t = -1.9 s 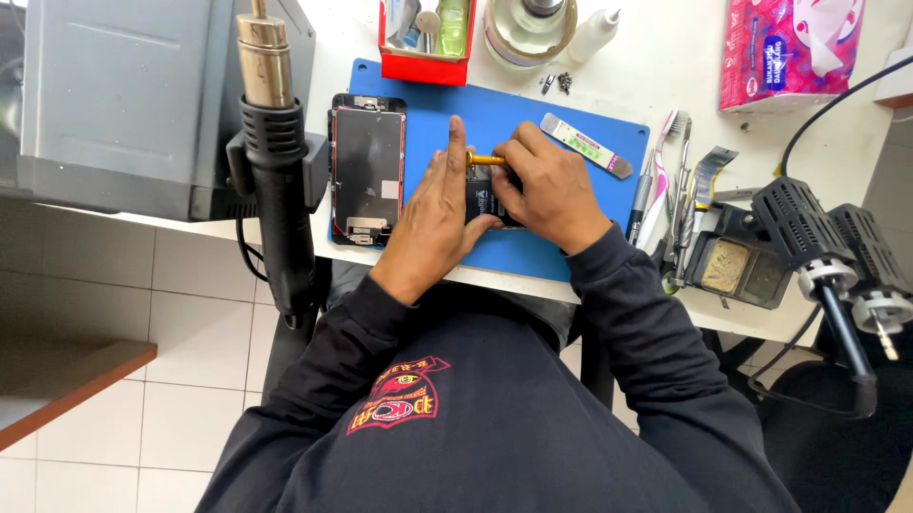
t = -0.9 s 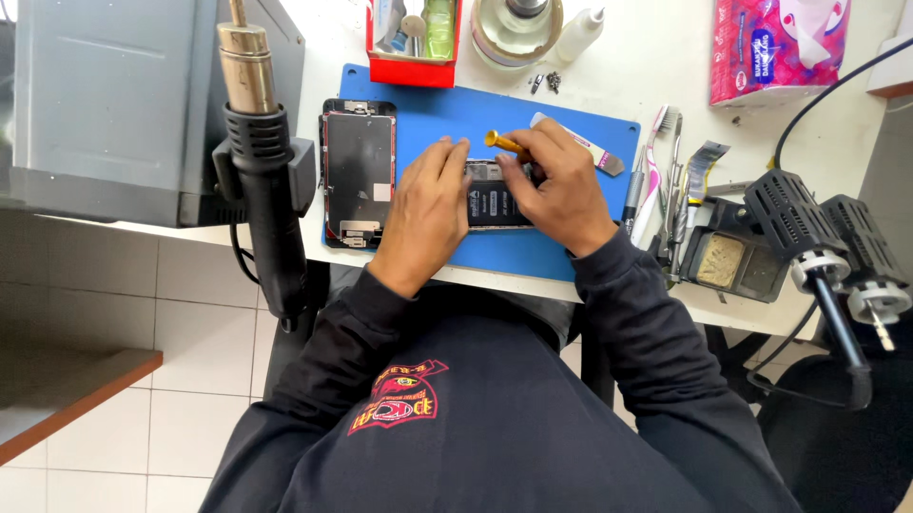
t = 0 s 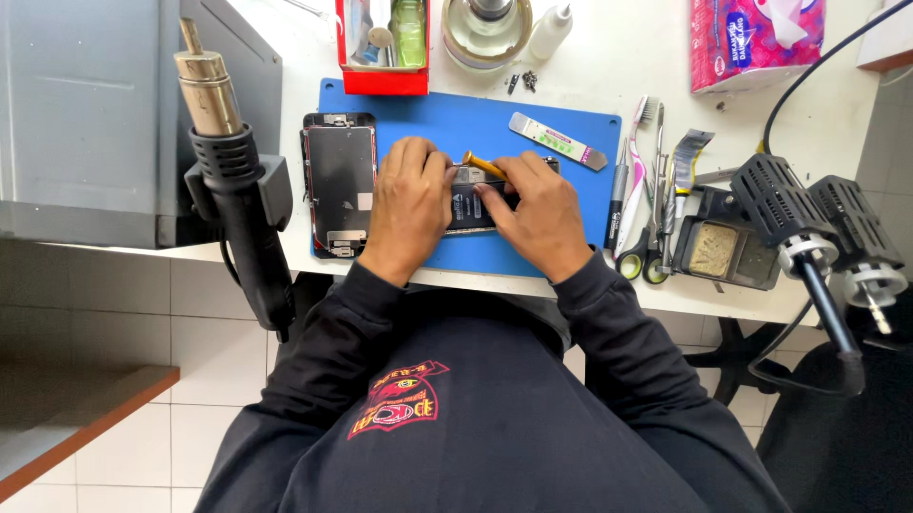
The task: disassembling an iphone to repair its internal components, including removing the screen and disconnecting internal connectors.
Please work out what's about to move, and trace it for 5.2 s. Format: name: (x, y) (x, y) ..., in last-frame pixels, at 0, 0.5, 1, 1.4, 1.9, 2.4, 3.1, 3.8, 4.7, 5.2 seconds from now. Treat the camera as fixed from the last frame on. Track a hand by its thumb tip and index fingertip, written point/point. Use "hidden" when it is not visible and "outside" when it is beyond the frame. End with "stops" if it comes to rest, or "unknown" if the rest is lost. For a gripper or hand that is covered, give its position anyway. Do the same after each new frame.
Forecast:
yellow screwdriver: (486, 167) (486, 165) (487, 166) (529, 160) (550, 164) (556, 160) (583, 156) (623, 158) stops
left hand: (453, 167)/(446, 172) (449, 170)/(439, 176) (450, 168)/(437, 174) (428, 159)/(430, 160) (448, 180)/(444, 172) (434, 152)/(434, 149) (481, 196)/(459, 181) (568, 216)/(568, 196) (651, 192)/(662, 184) (647, 179)/(645, 165)
right hand: (482, 188)/(491, 168) (480, 190)/(492, 168) (481, 190)/(491, 168) (521, 180)/(520, 152) (566, 184)/(558, 161) (569, 183)/(562, 158) (577, 190)/(577, 165) (650, 228)/(649, 208) (646, 232)/(649, 215) (650, 238)/(660, 211)

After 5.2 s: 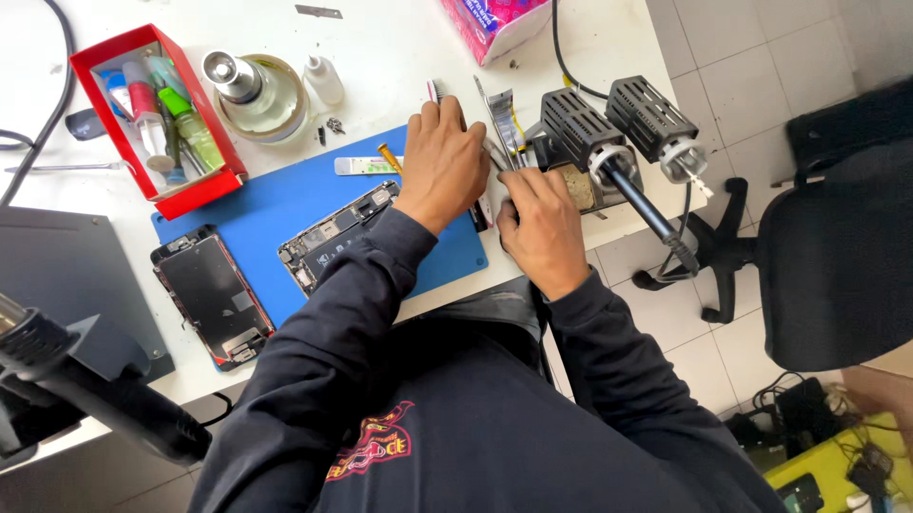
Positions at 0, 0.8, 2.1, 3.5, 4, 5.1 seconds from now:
opened iPhone body with battery: (342, 235) (342, 235) (338, 255) (346, 253) (345, 251) (353, 248)
metal tweezers: (496, 155) (486, 170) (319, 237) (317, 240) (318, 239) (320, 230)
left hand: (482, 154)/(472, 145) (464, 135)/(456, 149) (327, 272)/(299, 260) (339, 271)/(308, 256) stops
right hand: (509, 204)/(500, 178) (513, 206)/(513, 178) (323, 234)/(327, 225) (319, 242)/(332, 235) (326, 240)/(338, 233) (327, 224)/(334, 219)

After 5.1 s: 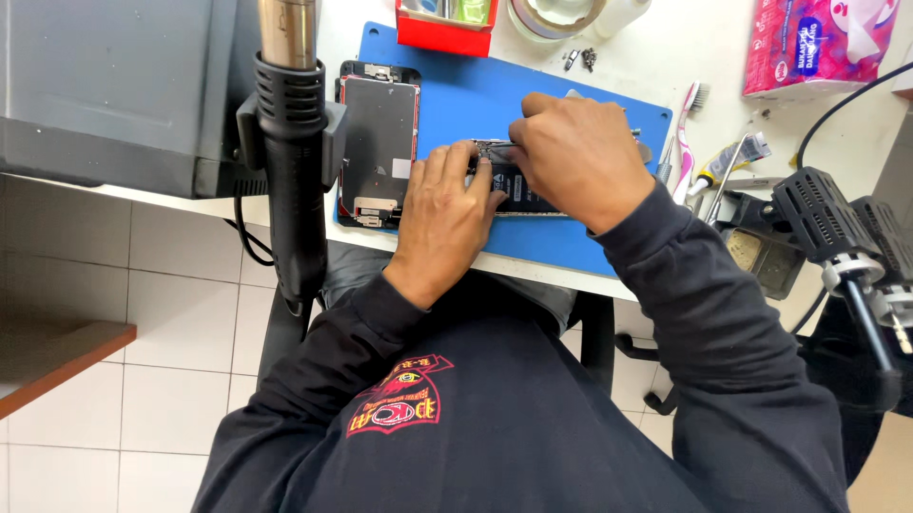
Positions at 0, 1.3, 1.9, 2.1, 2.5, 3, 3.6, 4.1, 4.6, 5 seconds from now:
opened iPhone body with battery: (511, 181) (523, 180) (523, 181) (524, 182) (524, 179) (542, 179) (555, 181) stops
metal tweezers: (505, 147) (516, 136) (520, 137) (529, 126) (531, 133) (615, 112) (601, 141) (582, 138) (588, 143) (581, 167)
left hand: (500, 195)/(488, 165) (497, 195)/(484, 151) (494, 194)/(483, 156) (493, 193)/(484, 159) (494, 192)/(483, 159) (518, 165)/(516, 142) (555, 146)/(545, 150) (548, 151)/(541, 152) (542, 138)/(531, 144) (563, 127)/(554, 130)
right hand: (524, 147)/(531, 147) (517, 141)/(520, 137) (518, 146)/(521, 139) (514, 149)/(516, 117) (521, 142)/(519, 135) (585, 116)/(590, 119) (577, 154)/(579, 140) (573, 138)/(574, 141) (577, 143)/(572, 140) (583, 163)/(575, 160)

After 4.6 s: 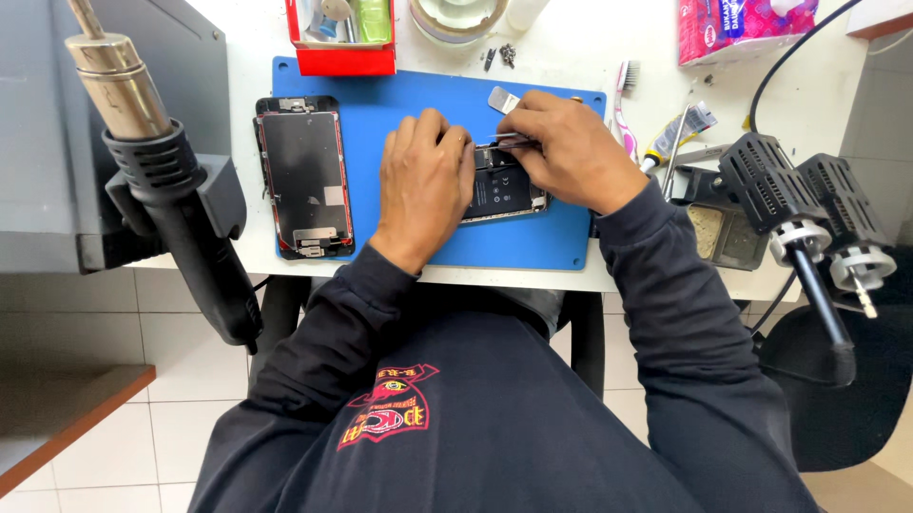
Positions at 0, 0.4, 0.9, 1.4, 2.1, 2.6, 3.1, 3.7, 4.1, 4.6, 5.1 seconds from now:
metal tweezers: (519, 141) (517, 166) (521, 137) (523, 132) (517, 137) (521, 144) (532, 153) (545, 158) (546, 157) (543, 155) (596, 160)
thin blue wire: hidden hidden (462, 130) (468, 126) (479, 126) (488, 127) stops
left hand: (468, 145)/(459, 152) (487, 131)/(479, 135) (448, 140)/(434, 142) (463, 155)/(460, 140) (488, 106)/(475, 115) (489, 111)/(460, 124) (472, 236)/(463, 153) (469, 236)/(473, 155) (469, 236)/(472, 154) (471, 235)/(457, 151) (489, 220)/(449, 149)
right hand: (508, 144)/(503, 141) (519, 162)/(509, 160) (497, 145)/(496, 133) (509, 136)/(499, 132) (513, 141)/(508, 143) (520, 149)/(508, 147) (518, 150)/(512, 143) (527, 156)/(521, 149) (527, 156)/(522, 151) (525, 158)/(521, 135) (615, 143)/(582, 145)

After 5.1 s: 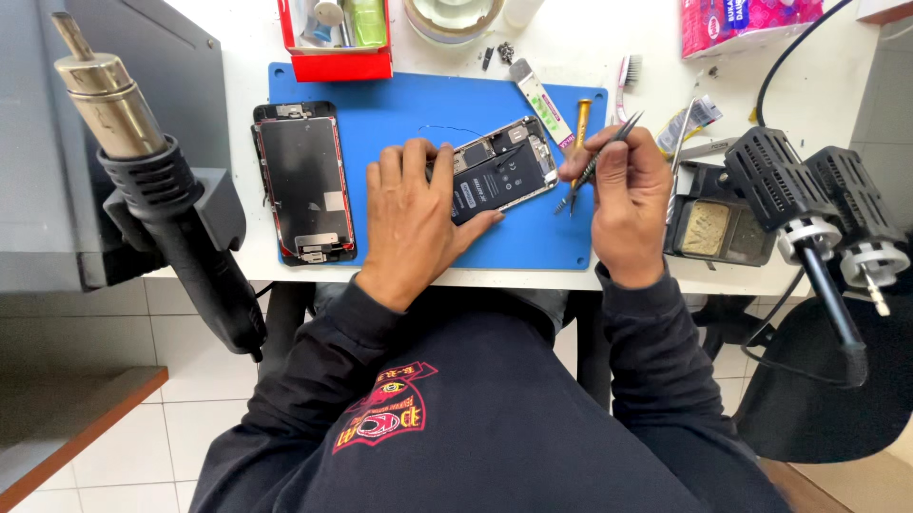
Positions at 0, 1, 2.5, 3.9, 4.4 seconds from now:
opened iPhone body with battery: (488, 174) (488, 173) (484, 188) (468, 190) (468, 194)
metal tweezers: (599, 160) (515, 167) (522, 163) (514, 170) (514, 178)
left hand: (492, 221)/(450, 151) (497, 220)/(477, 161) (454, 248)/(426, 139) (417, 167)/(415, 167) (418, 163)/(417, 166)
right hand: (619, 142)/(585, 144) (521, 180)/(529, 175) (502, 166)/(509, 162) (495, 187)/(518, 176) (495, 189)/(517, 181)

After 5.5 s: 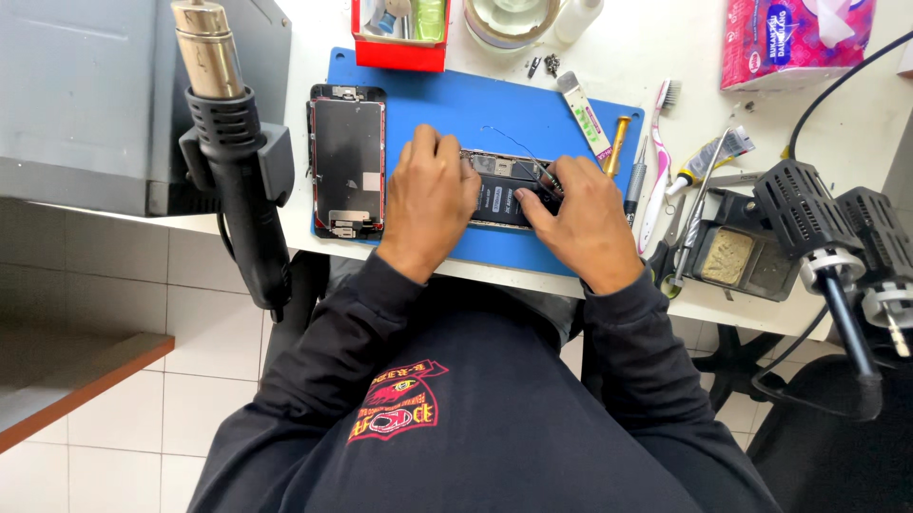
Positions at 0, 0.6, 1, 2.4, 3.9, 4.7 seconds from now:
opened iPhone body with battery: (501, 191) (497, 191) (492, 191) (494, 191) (477, 188) (481, 190)
metal tweezers: (548, 181) (550, 182) (547, 180) (550, 184) (481, 169) (483, 174)
left hand: (453, 163)/(453, 163) (450, 176)/(461, 168) (455, 168)/(460, 167) (457, 170)/(460, 174) (452, 185)/(450, 151) (455, 188)/(455, 143)
right hand: (526, 189)/(550, 185) (524, 191)/(547, 185) (523, 192)/(546, 185) (524, 190)/(545, 186) (486, 176)/(493, 176) (491, 177)/(496, 174)

